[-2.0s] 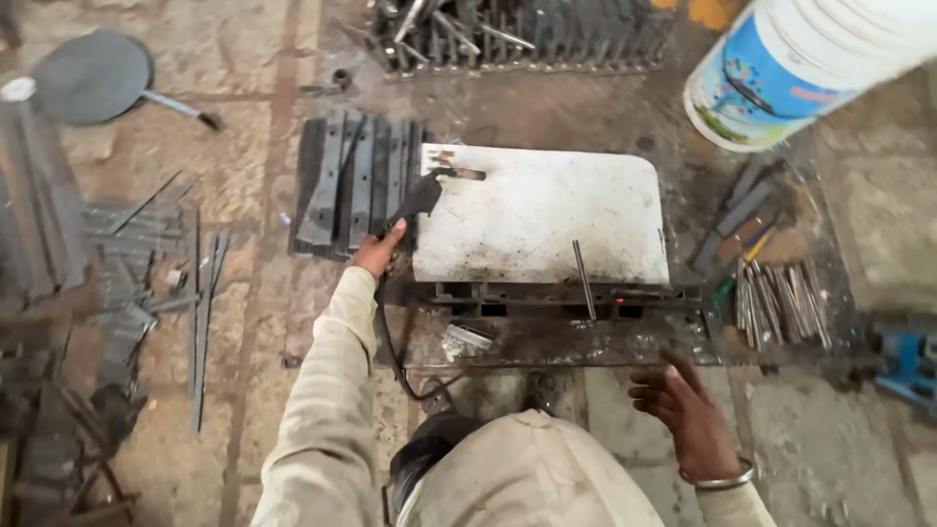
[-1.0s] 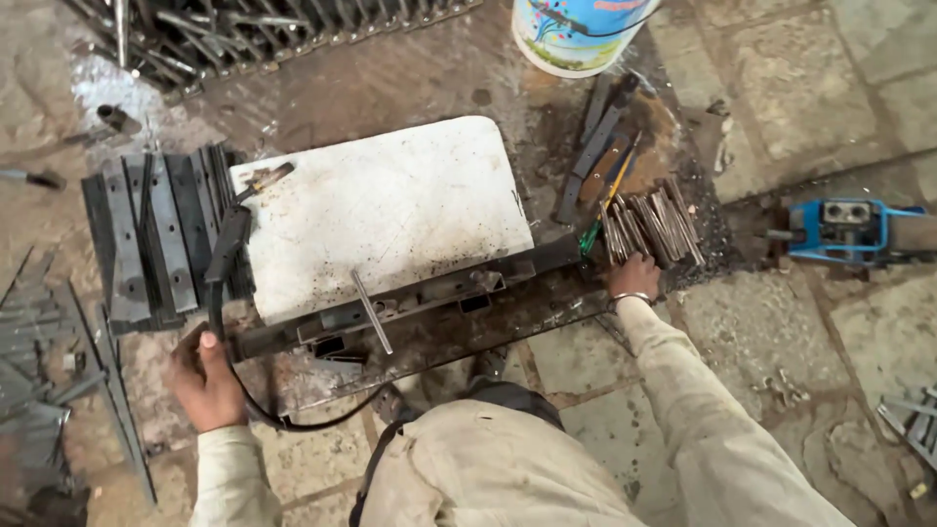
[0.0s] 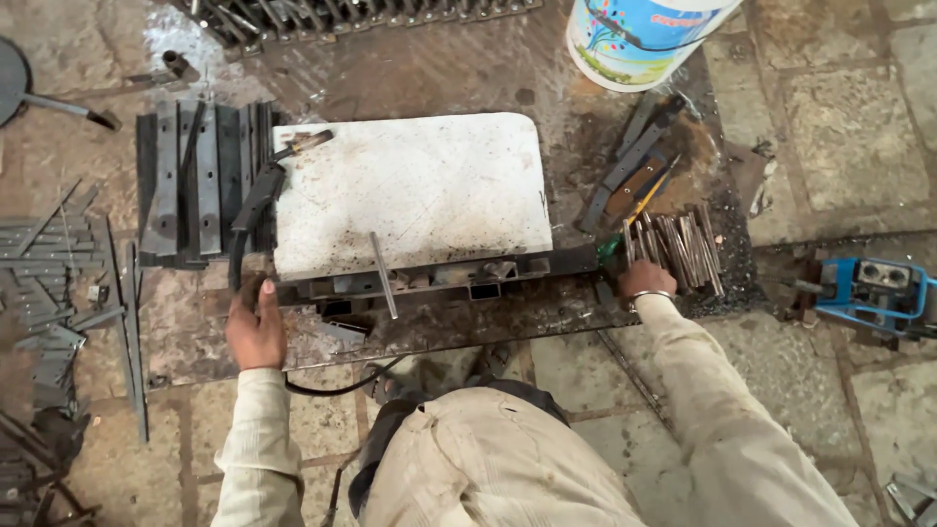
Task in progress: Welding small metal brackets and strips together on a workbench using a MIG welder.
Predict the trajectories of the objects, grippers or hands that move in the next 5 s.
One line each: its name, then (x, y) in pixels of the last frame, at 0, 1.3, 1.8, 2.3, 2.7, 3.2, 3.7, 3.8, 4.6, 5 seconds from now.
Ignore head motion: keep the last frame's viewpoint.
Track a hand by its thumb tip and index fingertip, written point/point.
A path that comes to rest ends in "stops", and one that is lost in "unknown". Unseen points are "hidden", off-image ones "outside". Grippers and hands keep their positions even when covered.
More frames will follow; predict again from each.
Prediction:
short steel rod: hidden (652, 285) (646, 261) (557, 355) (299, 328) (311, 294) (297, 296) (299, 294) (318, 295) (320, 292)
small dark metal bracket: hidden hidden hidden hidden hidden hidden hidden hidden (280, 404) (218, 436)
left hand: (265, 282)/(256, 276) (250, 298)/(257, 283) (263, 301)/(256, 284) (243, 294)/(250, 282) (220, 296)/(237, 279) (298, 309)/(309, 289) (294, 305)/(305, 287) (296, 305)/(305, 288) (307, 314)/(320, 293) (310, 308)/(320, 294)
right hand: (624, 275)/(635, 277) (640, 291)/(644, 292) (639, 281)/(655, 280) (518, 354)/(524, 340) (284, 328)/(292, 320) (321, 302)/(328, 294) (321, 376)/(337, 353) (318, 364)/(334, 346) (268, 413)/(293, 397) (214, 465)/(239, 446)

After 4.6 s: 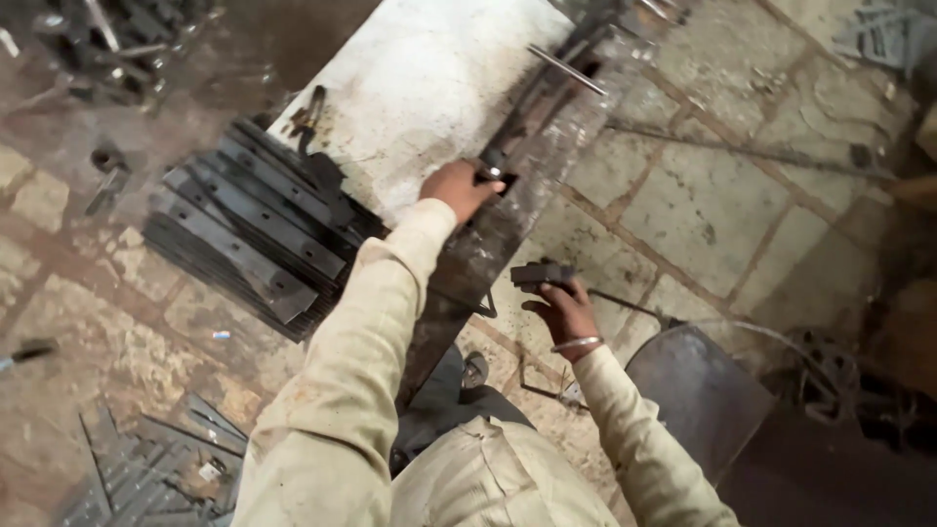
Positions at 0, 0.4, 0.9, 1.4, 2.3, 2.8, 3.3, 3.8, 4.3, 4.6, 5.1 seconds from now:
black MIG welding torch: (325, 183) (325, 183) (325, 183) (325, 183) (325, 183) (325, 183) (329, 173) (392, 275) (398, 322) (387, 306) (506, 390)
small dark metal bracket: (542, 275) (555, 307) (529, 209) (487, 160) (487, 164) (472, 155) (494, 173) (495, 175) (487, 169) stops
left hand: (502, 189)/(484, 177) (499, 183)/(484, 177) (495, 184)/(485, 172) (485, 185)/(487, 171) (483, 187)/(487, 172) (484, 181)/(488, 173) (495, 191)/(467, 181) (494, 195)/(473, 174) (476, 193)/(467, 154) (457, 122)/(462, 72) (377, 154)/(367, 122)
right hand: (545, 286)/(542, 266) (582, 316)/(573, 299) (534, 225)/(543, 204) (510, 165)/(507, 131) (502, 175)/(510, 140) (481, 172)/(506, 132) (355, 261)/(365, 235) (396, 304)/(421, 275) (438, 384)/(449, 348) (439, 341)/(449, 316) (511, 456)/(536, 410)

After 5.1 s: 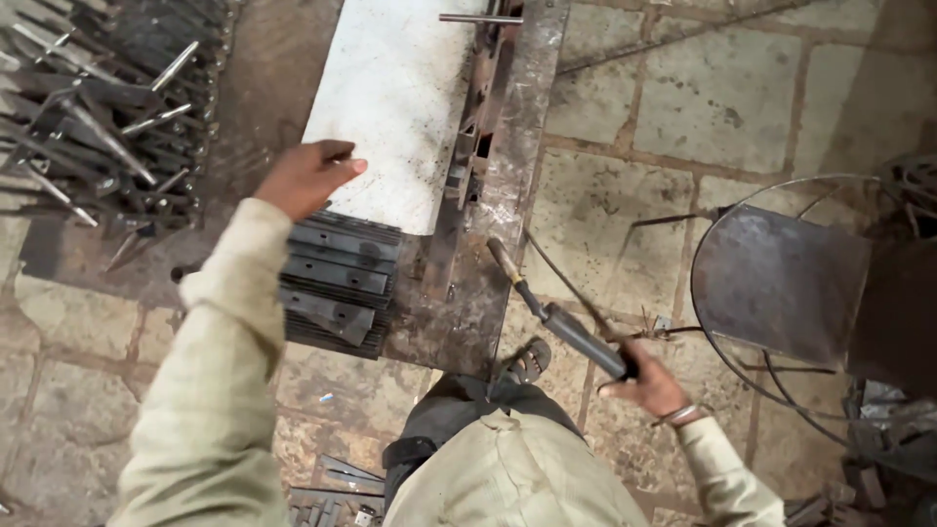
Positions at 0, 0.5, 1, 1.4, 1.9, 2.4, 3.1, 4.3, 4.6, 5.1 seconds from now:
black MIG welding torch: (574, 334) (637, 332) (520, 296) (501, 256) (496, 238) (494, 236) (495, 237) (556, 335) (558, 363) (355, 260)
small dark metal bracket: (467, 146) (464, 147) (477, 138) (481, 134) (480, 132) (478, 131) (484, 134) (485, 137) (472, 138) (472, 138)
left hand: (362, 166)/(348, 149) (469, 162)/(455, 150) (481, 164)/(460, 154) (481, 162)/(463, 151) (481, 160)/(462, 149) (479, 161)/(458, 153) (485, 163)/(466, 150) (488, 162)/(466, 154) (427, 175)/(431, 183) (368, 270)/(387, 299)
right hand: (600, 388)/(608, 340) (605, 357)/(615, 349) (519, 316)/(525, 316) (500, 270)/(509, 273) (495, 247)/(505, 261) (491, 244)/(506, 255) (490, 247)/(502, 258) (563, 351)/(561, 342) (572, 385)/(568, 362) (367, 325)/(402, 289)

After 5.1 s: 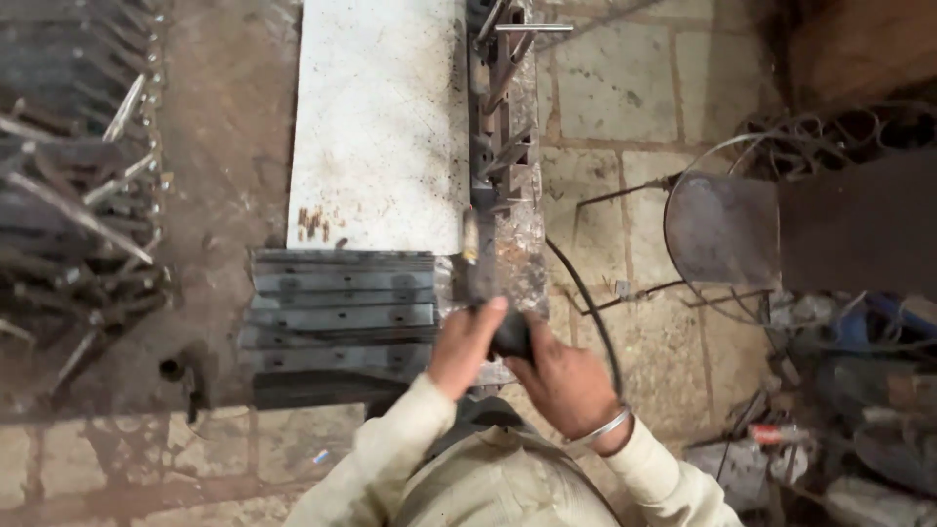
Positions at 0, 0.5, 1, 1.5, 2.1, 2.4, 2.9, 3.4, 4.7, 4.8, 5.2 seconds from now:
black MIG welding torch: (488, 296) (418, 234) (422, 210) (424, 203) (426, 207) (428, 207) (439, 221) (445, 223) (459, 243) stops
left hand: (497, 303)/(506, 328) (421, 197)/(422, 237) (431, 183)/(433, 210) (437, 179)/(433, 208) (436, 183)/(436, 210) (437, 180)/(433, 210) (444, 192)/(443, 220) (448, 192)/(449, 218) (460, 213)/(463, 234) (460, 214)/(466, 233) (465, 214)/(472, 233)
right hand: (510, 360)/(530, 313) (395, 247)/(423, 241) (402, 215)/(426, 220) (407, 207)/(427, 217) (411, 208)/(429, 216) (412, 212)/(431, 217) (426, 235)/(448, 231) (435, 234)/(449, 232) (458, 256)/(464, 249) (459, 258)/(466, 249) (469, 260)/(477, 251)

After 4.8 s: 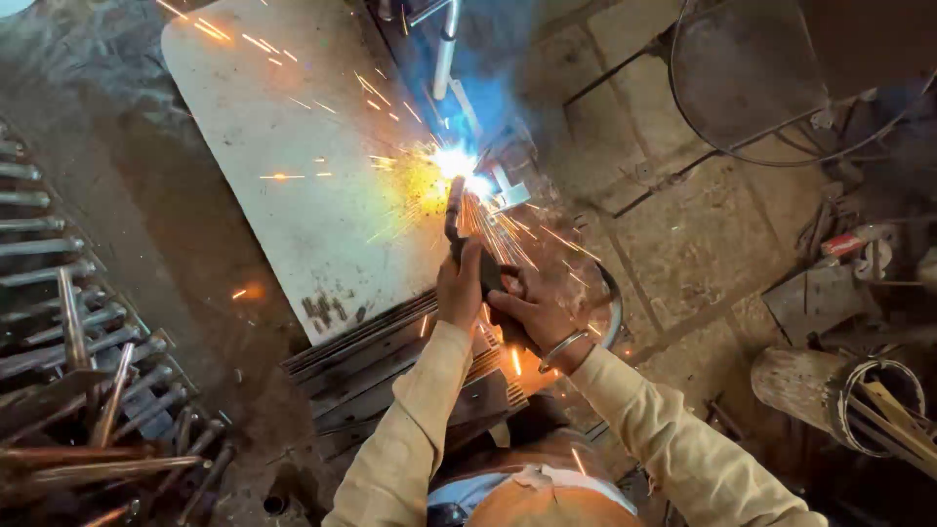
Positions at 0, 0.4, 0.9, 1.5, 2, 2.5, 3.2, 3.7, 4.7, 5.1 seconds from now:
black MIG welding torch: (486, 272) (494, 269) (503, 267) (508, 269) (507, 269) (509, 270) (514, 270) (517, 269) (518, 270) (529, 300)
left hand: (471, 240)/(485, 252) (478, 241)/(492, 249) (493, 241)/(501, 247) (490, 244)/(486, 240) (494, 242)/(506, 256) (495, 243)/(505, 254) (501, 242)/(508, 250) (504, 243)/(506, 250) (505, 249)/(504, 249) (517, 281)/(516, 279)
right hand: (495, 294)/(495, 271) (507, 292)/(506, 268) (524, 291)/(521, 265) (523, 289)/(518, 262) (525, 290)/(517, 266) (528, 292)/(519, 269) (532, 290)/(525, 266) (534, 289)/(523, 267) (534, 291)/(524, 270) (551, 319)/(543, 281)

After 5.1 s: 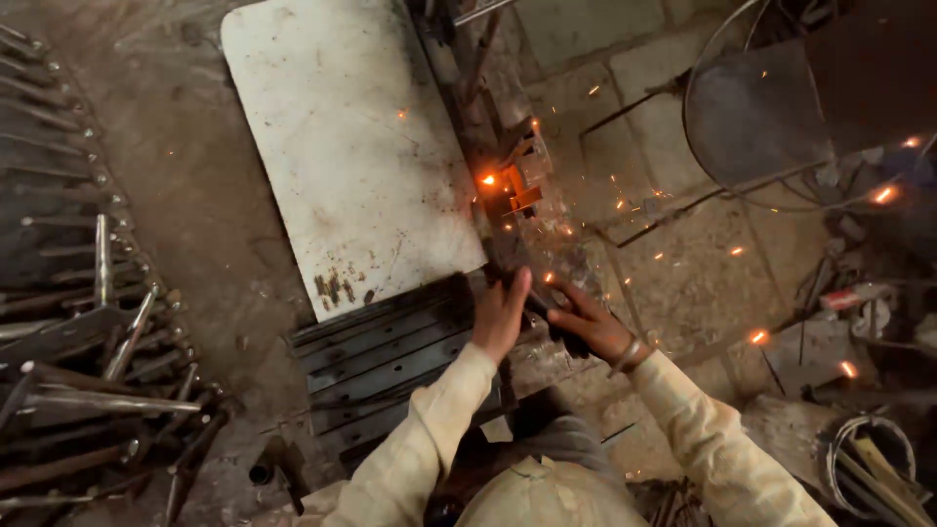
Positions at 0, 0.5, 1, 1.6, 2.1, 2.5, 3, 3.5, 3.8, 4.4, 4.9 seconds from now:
black MIG welding torch: (533, 297) (619, 304) (590, 240) (575, 223) (575, 222) (573, 223) (568, 223) (569, 224) (579, 217) (628, 262) (634, 283)
left hand: (524, 275)/(522, 278) (641, 324)/(622, 335) (580, 257)/(552, 261) (577, 228)/(558, 257) (574, 228)/(559, 253) (571, 225)/(559, 251) (569, 233)/(553, 256) (571, 236)/(552, 269) (568, 245)/(552, 272) (594, 309)/(575, 318) (637, 345)/(616, 346)
right hand: (552, 316)/(548, 282) (627, 336)/(617, 305) (599, 252)/(594, 253) (586, 230)/(580, 241) (582, 230)/(595, 253) (579, 229)/(592, 254) (577, 234)/(577, 239) (578, 231)/(572, 242) (588, 211)/(586, 232) (641, 276)/(638, 260) (641, 295)/(643, 282)

